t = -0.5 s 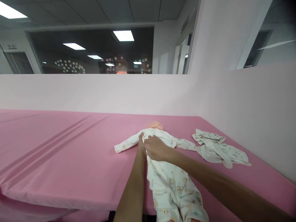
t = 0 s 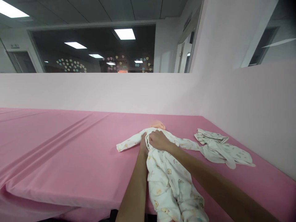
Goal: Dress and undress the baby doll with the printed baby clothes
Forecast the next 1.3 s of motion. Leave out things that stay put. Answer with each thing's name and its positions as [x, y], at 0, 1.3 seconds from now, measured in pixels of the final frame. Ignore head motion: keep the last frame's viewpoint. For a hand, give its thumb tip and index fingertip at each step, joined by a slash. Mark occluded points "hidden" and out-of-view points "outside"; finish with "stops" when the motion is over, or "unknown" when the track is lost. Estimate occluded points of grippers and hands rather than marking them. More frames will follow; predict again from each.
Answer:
left hand: [147, 132]/[149, 136] [152, 132]/[156, 132]
right hand: [152, 140]/[152, 144] [175, 145]/[176, 146]

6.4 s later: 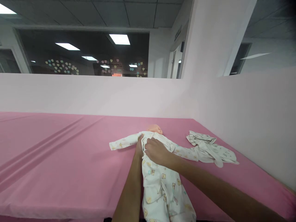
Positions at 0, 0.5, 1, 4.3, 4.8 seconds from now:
printed baby pants: [163, 186] [161, 187] [160, 180] [163, 174] [164, 174]
right hand: [149, 150]/[149, 153] [147, 158]/[145, 160] [145, 141]/[146, 143] [166, 144]/[171, 147] [168, 142]/[168, 139]

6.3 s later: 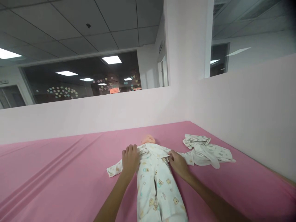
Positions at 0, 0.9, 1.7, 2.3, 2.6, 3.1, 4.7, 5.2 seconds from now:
printed baby shirt: [154, 150] [151, 153] [151, 153] [151, 155] [151, 156] [151, 156] [152, 170] [154, 166]
left hand: [134, 153]/[137, 152] [127, 163]/[130, 165] [134, 156]/[135, 158] [133, 173]/[133, 173] [133, 173]/[132, 172] [133, 175]/[134, 177] [141, 150]/[143, 148] [148, 154]/[149, 153]
right hand: [171, 156]/[169, 157] [175, 164]/[173, 164] [169, 163]/[170, 169] [172, 169]/[175, 175] [171, 168]/[176, 175] [172, 168]/[174, 172] [146, 149]/[148, 150] [150, 148]/[152, 151]

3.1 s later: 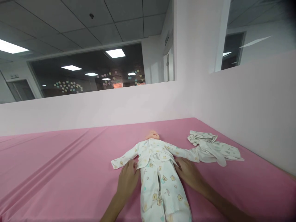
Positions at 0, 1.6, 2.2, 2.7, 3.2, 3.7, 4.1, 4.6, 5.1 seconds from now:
printed baby shirt: [154, 151] [155, 164] [157, 161] [155, 160] [157, 159] [159, 158] [156, 159] [151, 161] [150, 158]
left hand: [137, 168]/[138, 170] [145, 145]/[146, 143] [152, 148]/[152, 148] [148, 145]/[151, 146] unknown
right hand: [176, 164]/[177, 167] [149, 144]/[151, 145] [153, 143]/[155, 146] [151, 144]/[154, 146] unknown

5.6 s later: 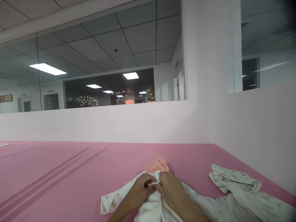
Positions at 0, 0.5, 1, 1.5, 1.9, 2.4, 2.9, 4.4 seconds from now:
printed baby shirt: [156, 205] [161, 212] [161, 214] [164, 213] [165, 213] [163, 213] [165, 213] [158, 206]
left hand: [156, 186]/[157, 187] [156, 184]/[157, 187] [158, 182]/[160, 187] [157, 182]/[160, 188] [158, 185]/[160, 190] [158, 184]/[158, 189] [158, 184]/[160, 189] [149, 178]/[153, 174]
right hand: [163, 184]/[161, 187] [163, 183]/[164, 188] [163, 183]/[163, 189] [161, 186]/[163, 189] [160, 186]/[165, 190] [165, 185]/[166, 190] [165, 185]/[165, 189] [160, 187]/[166, 192]

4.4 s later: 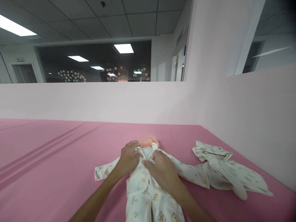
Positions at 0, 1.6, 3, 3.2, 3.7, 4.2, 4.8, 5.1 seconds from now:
baby doll: [149, 142] [149, 142] [149, 144] [149, 144] [150, 144] [153, 142] [158, 141] [157, 142]
printed baby shirt: [146, 174] [182, 174] [120, 176] [118, 177] [115, 181] [181, 169] [184, 173] [189, 170]
left hand: [139, 153]/[143, 149] [103, 158]/[106, 159] [112, 163]/[112, 167] [112, 161]/[112, 167] [116, 159]/[113, 165] [113, 149]/[115, 149] [168, 159]/[171, 156] [165, 159]/[170, 157]
right hand: [149, 160]/[154, 163] [206, 168]/[214, 172] [133, 161]/[129, 155] [127, 164]/[124, 159] [124, 160]/[123, 153] [142, 154]/[138, 150] [204, 169]/[200, 166] [222, 155]/[216, 157]

